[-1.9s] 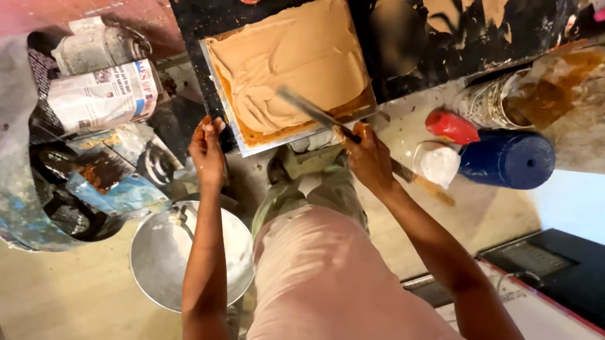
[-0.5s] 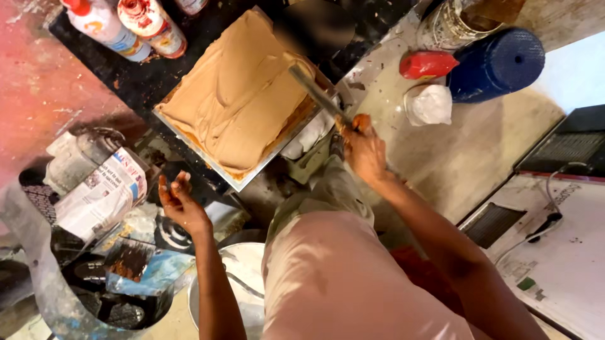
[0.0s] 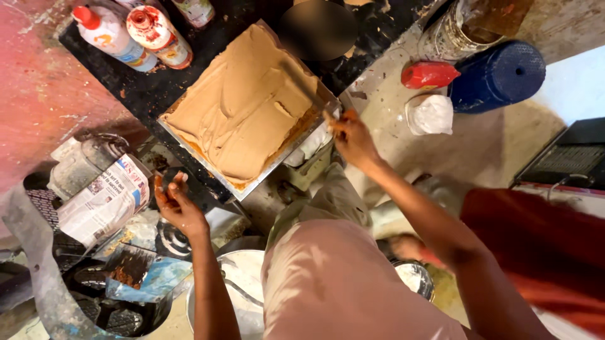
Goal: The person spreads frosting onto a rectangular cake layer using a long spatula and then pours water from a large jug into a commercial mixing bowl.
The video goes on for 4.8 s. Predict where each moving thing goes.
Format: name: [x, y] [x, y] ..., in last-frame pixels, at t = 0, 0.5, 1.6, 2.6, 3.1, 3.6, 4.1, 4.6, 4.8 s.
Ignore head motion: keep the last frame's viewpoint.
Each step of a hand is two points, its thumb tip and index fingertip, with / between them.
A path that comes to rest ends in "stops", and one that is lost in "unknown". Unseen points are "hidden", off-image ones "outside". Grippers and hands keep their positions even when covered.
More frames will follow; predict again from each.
long spatula with wooden handle: [334, 119] [354, 154] [342, 34] [213, 122] [181, 147] [239, 132] [311, 13] [340, 6] [443, 3]
left hand: [173, 185]/[159, 176] [170, 181]/[154, 173] [152, 200]/[134, 201] [132, 219]/[116, 216] [124, 220]/[111, 214] [137, 216]/[126, 210] [158, 193]/[141, 185] [221, 176]/[201, 170] [284, 150]/[270, 134]
right hand: [336, 135]/[328, 126] [333, 154]/[331, 141] [360, 58]/[357, 55] [234, 132]/[223, 123] [210, 156]/[201, 148] [260, 147]/[252, 144] [316, 27]/[311, 10] [385, 62]/[399, 56] [477, 106]/[480, 100]

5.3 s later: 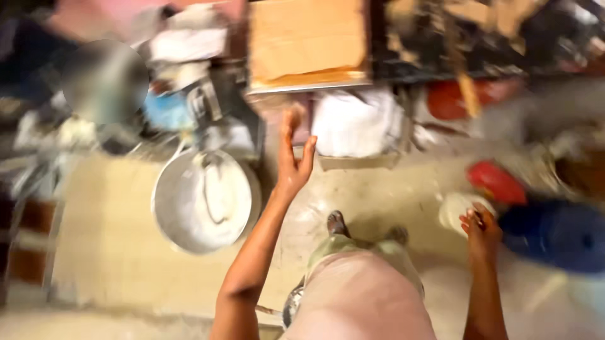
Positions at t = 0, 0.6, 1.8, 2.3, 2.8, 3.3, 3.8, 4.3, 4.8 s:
left hand: [313, 141]/[287, 116] [401, 203]/[415, 178] [210, 117]/[175, 95] unknown
right hand: [466, 212]/[473, 200] [487, 264]/[499, 262] [466, 251]/[462, 244] [434, 201]/[432, 189] [394, 200]/[382, 186] [402, 201]/[383, 191] [416, 185]/[403, 176] [386, 198]/[374, 193] [447, 106]/[439, 99]

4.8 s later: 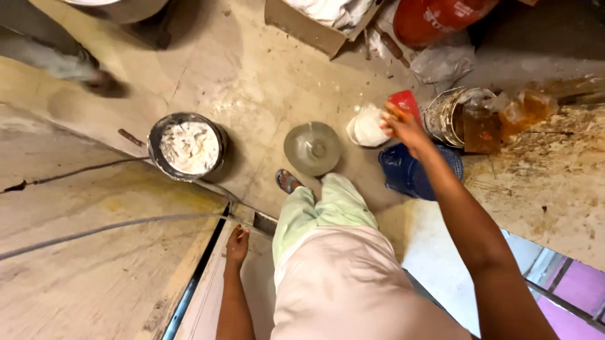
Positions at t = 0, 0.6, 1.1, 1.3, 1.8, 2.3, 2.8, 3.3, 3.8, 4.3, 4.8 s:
large clear plastic water jug: [312, 148] [312, 148] [312, 148] [312, 148] [312, 148] [312, 148] [312, 148] [312, 148] outside outside outside
left hand: [249, 225]/[240, 220] [246, 157]/[237, 150] [259, 99]/[249, 94] [247, 95]/[237, 92] [249, 108]/[239, 111] [257, 95]/[249, 104] [214, 25]/[203, 26] [219, 19]/[212, 23] [202, 18]/[206, 26] [208, 17]/[215, 21] [220, 27]/[230, 30]
right hand: [385, 117]/[385, 107] [427, 132]/[428, 125] [384, 61]/[384, 55] [367, 40]/[364, 31] outside outside outside outside outside outside outside

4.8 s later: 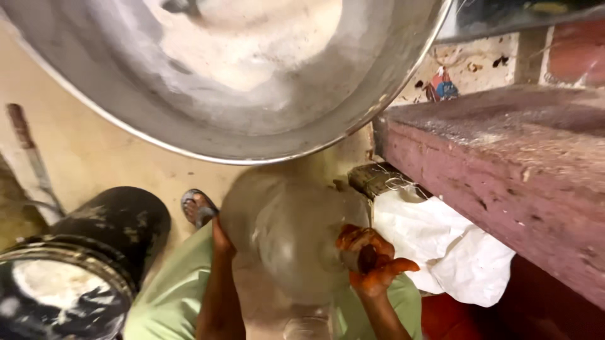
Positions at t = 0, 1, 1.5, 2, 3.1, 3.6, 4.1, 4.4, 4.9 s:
large clear plastic water jug: [293, 231] [272, 171] [268, 175] [268, 183] [275, 186] [279, 185] [285, 184] stops
left hand: [223, 210]/[235, 206] [219, 249]/[234, 223] [221, 260]/[234, 245] [222, 266]/[242, 265] [231, 266]/[252, 267] [238, 267]/[255, 263] [242, 262]/[252, 248] [244, 261]/[257, 250] [242, 259]/[258, 254]
right hand: [417, 267]/[355, 251] outside/[276, 48] [251, 51]/[256, 36] [255, 59]/[258, 60] [260, 66]/[264, 66] [266, 72]/[266, 66] [276, 74]/[274, 59] [274, 74]/[278, 62] [280, 71]/[280, 66]

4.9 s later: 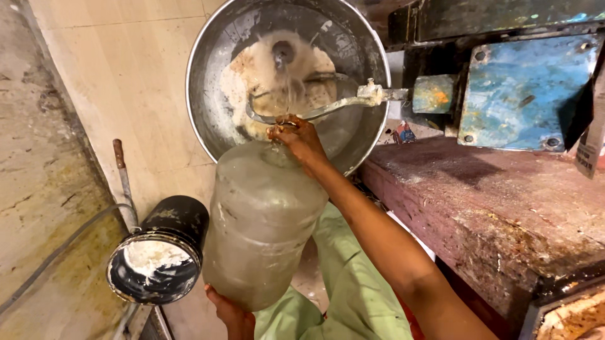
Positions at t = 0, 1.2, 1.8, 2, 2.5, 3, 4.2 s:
large clear plastic water jug: [262, 225] [266, 222] [266, 228] [270, 226] [274, 226] [276, 228] [233, 254]
left hand: [205, 288]/[220, 280] [213, 288]/[230, 279] [217, 284]/[231, 266] [219, 289]/[232, 270] [222, 294]/[238, 279] [222, 293]/[237, 277] [228, 242]/[240, 227]
right hand: [274, 132]/[275, 124] [271, 130]/[268, 129] [274, 164]/[276, 156] [279, 147]/[280, 145] [274, 135]/[276, 139] [284, 144]/[283, 144] [221, 276]/[225, 252]

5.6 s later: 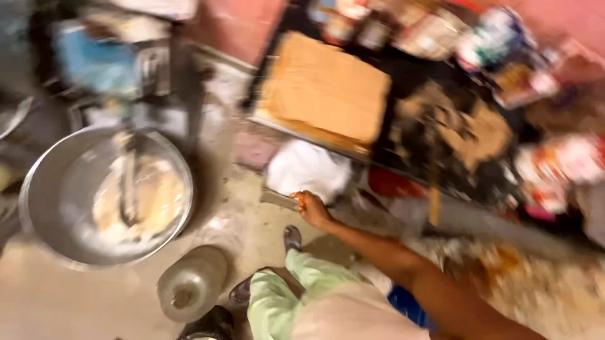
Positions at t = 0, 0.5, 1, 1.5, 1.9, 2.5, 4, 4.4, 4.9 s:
long spatula with wooden handle: [434, 165] [434, 165] [431, 148] [448, 190] [481, 214] [463, 176] [467, 185] [444, 175] [411, 156]
rectangular frosted cake on silver board: [321, 94] [321, 94] [306, 78] [306, 82] [310, 73] [309, 84] [313, 93] [315, 90] [317, 88]
left hand: [215, 284]/[206, 280] [256, 156]/[255, 152] [297, 122]/[310, 127] [302, 132]/[307, 131] [310, 140]/[314, 141] [312, 142]/[319, 151] [308, 144]/[313, 141] [281, 105]/[285, 122] [281, 150]/[292, 146]
right hand: [299, 213]/[294, 195] [373, 213]/[376, 199] [432, 179]/[445, 178] [459, 200]/[459, 194] [490, 226]/[491, 216] [474, 179]/[482, 169] [485, 223]/[492, 209] [465, 213]/[461, 204] [431, 174]/[428, 159]

